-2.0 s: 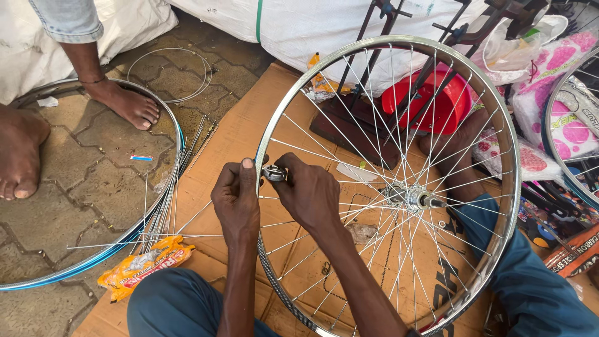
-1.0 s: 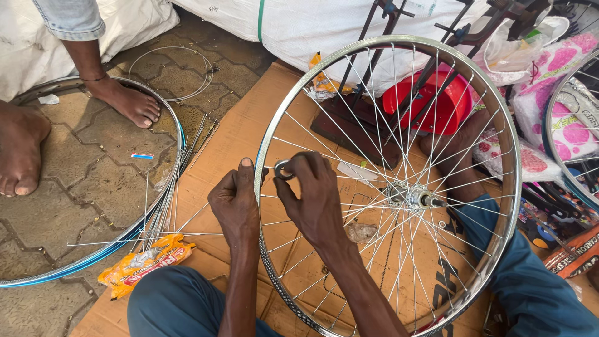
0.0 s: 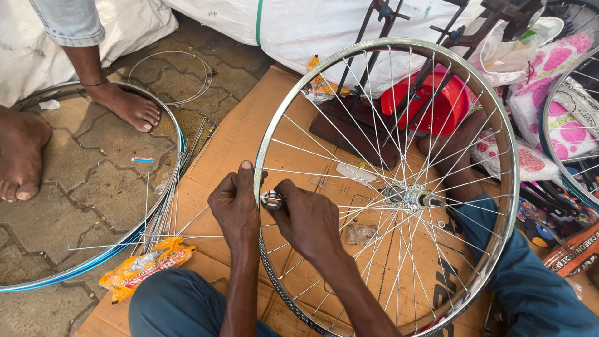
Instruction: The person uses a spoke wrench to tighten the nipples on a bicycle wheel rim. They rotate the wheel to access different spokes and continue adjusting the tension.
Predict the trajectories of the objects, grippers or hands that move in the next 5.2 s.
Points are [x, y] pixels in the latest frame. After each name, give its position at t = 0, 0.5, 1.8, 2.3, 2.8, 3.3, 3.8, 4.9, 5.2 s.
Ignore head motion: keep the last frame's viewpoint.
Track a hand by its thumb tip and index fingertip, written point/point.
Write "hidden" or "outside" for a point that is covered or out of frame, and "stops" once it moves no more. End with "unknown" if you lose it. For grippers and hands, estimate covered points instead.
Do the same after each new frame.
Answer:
spoked bicycle wheel with blue and chrome rim: [393, 193] [392, 194] [392, 194] [393, 194] [391, 193] [394, 196] [434, 194] outside outside
round metal spoke wrench: [271, 200] [272, 197] [280, 199] [269, 198] [282, 146] [306, 172] [486, 177] outside outside
left hand: [244, 164]/[251, 198] [244, 165]/[254, 195] [245, 165]/[256, 194] [245, 164]/[256, 193] [250, 165]/[259, 165] [249, 166]/[258, 165] [431, 312]/[368, 158] outside outside
right hand: [274, 210]/[286, 199] [258, 212]/[269, 195] [273, 204]/[276, 193] [273, 210]/[277, 205] [280, 158]/[290, 151] [300, 187]/[316, 156] [476, 206]/[469, 158] outside outside

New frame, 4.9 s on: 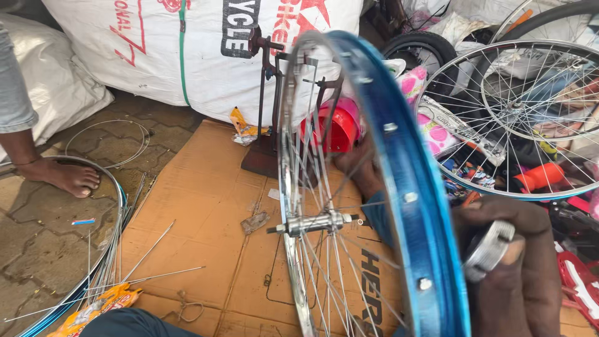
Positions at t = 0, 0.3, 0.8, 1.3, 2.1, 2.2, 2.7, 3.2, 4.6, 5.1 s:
spoked bicycle wheel with blue and chrome rim: [342, 215] [297, 174] [298, 126] [293, 115] [217, 216] [225, 216] [248, 224] [275, 220] [273, 216] [275, 213]
round metal spoke wrench: [489, 250] [438, 191] [415, 123] [466, 51] [318, 299] [323, 296] [322, 307] hidden [232, 196] [219, 203]
left hand: [423, 254]/[377, 158] [390, 186]/[318, 101] [373, 130]/[324, 73] [375, 136]/[320, 75] [102, 246]/[64, 190] [90, 231]/[73, 183] [70, 209]/[91, 186] [139, 191]/[155, 171] [174, 181]/[179, 178] [177, 180]/[179, 179]
right hand: [504, 233]/[486, 206] [445, 196]/[455, 173] [410, 123]/[438, 112] [463, 60]/[491, 53] [337, 133]/[397, 115] [338, 139]/[397, 122] [328, 139]/[388, 121] [319, 142]/[361, 129] [233, 214]/[234, 199] [218, 218]/[212, 193]

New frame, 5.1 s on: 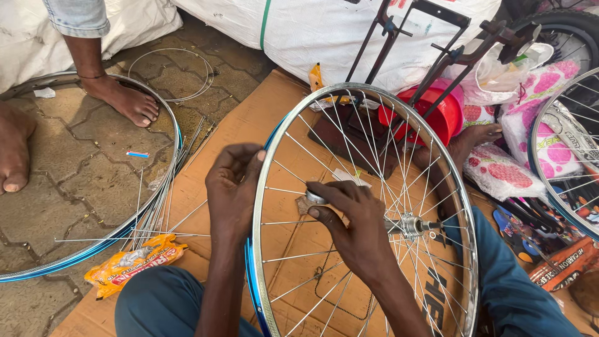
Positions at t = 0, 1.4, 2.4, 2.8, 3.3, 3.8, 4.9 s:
round metal spoke wrench: [315, 196] [284, 194] [284, 193] [303, 179] [285, 173] [285, 172] [295, 170]
right hand: [311, 212]/[309, 182] [266, 212]/[275, 190] [274, 212]/[288, 196] [294, 195]/[300, 170] [273, 185]/[281, 179] [274, 188]/[286, 168] [286, 185]/[299, 179]

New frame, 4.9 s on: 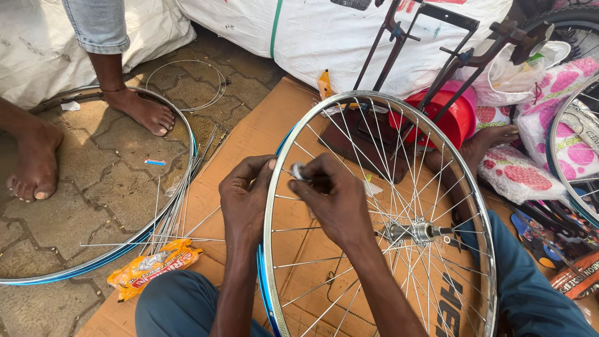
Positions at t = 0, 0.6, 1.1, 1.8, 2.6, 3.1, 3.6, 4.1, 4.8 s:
round metal spoke wrench: [299, 172] [285, 232] [297, 164] stops
left hand: [274, 163]/[277, 162] [273, 162]/[276, 161] [276, 165]/[286, 149] [276, 166]/[282, 159] [275, 168]/[282, 160] [275, 168]/[284, 166] [273, 167]/[279, 169] [273, 168]/[262, 193] [272, 167]/[263, 191]
right hand: [291, 187]/[304, 181] [280, 252]/[274, 208] [298, 168]/[303, 168] [293, 163]/[306, 146] [290, 175]/[309, 154] [290, 183]/[299, 179] [288, 178]/[299, 178] [288, 179]/[305, 177] [288, 182]/[304, 180]

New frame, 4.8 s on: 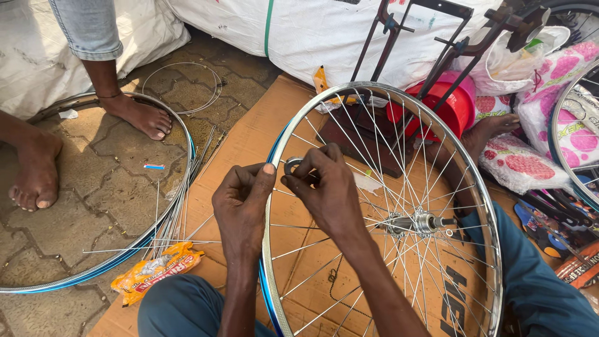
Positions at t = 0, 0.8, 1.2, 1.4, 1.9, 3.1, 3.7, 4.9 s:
spoked bicycle wheel with blue and chrome rim: [392, 221] [390, 224] [389, 225] [393, 224] [391, 222] [395, 224] [394, 224] [380, 244]
round metal spoke wrench: [293, 166] [288, 191] [286, 195] [289, 196] [287, 196] [288, 198] [291, 195] [348, 180]
left hand: [269, 167]/[261, 192] [270, 167]/[263, 193] [269, 169]/[260, 196] [271, 169]/[262, 196] [268, 168]/[258, 195] [270, 170]/[259, 199] [266, 168]/[255, 198] [350, 249]/[305, 165]
right hand: [286, 182]/[302, 179] [275, 216]/[284, 192] [274, 209]/[287, 185] [290, 204]/[301, 194] [277, 212]/[293, 194] [283, 206]/[294, 193] [282, 214]/[299, 206] [360, 190]/[356, 176]

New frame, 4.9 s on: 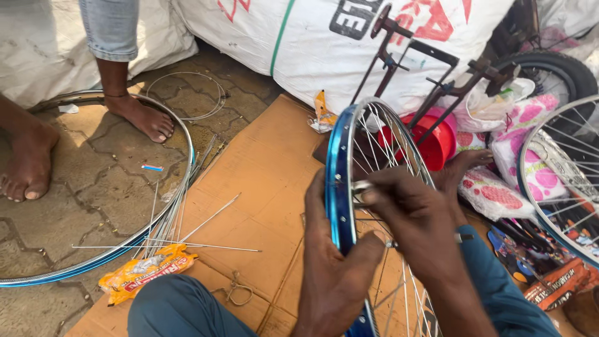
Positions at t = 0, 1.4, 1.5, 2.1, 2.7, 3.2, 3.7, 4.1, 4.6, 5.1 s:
spoked bicycle wheel with blue and chrome rim: [393, 239] [365, 241] [365, 243] [355, 236] [396, 235] [399, 233] [397, 232] [398, 231] [399, 232] [403, 233]
round metal spoke wrench: [361, 187] [326, 146] [329, 146] [371, 163] [329, 198] [313, 199] stops
left hand: [369, 242]/[330, 169] [380, 245]/[329, 167] [383, 241]/[325, 168] [297, 176]/[304, 179] [303, 183]/[304, 181] [304, 181]/[301, 185] [301, 179]/[301, 183] [300, 178]/[302, 177] [299, 181]/[299, 180] [300, 181]/[300, 184]
right hand: [371, 197]/[368, 184] [327, 147]/[320, 109] [313, 160]/[305, 119] [365, 187]/[374, 146] [330, 216]/[325, 181] [309, 211]/[311, 206] [300, 208]/[301, 203] [304, 214]/[304, 202] [316, 200]/[315, 193] [309, 212]/[315, 192]

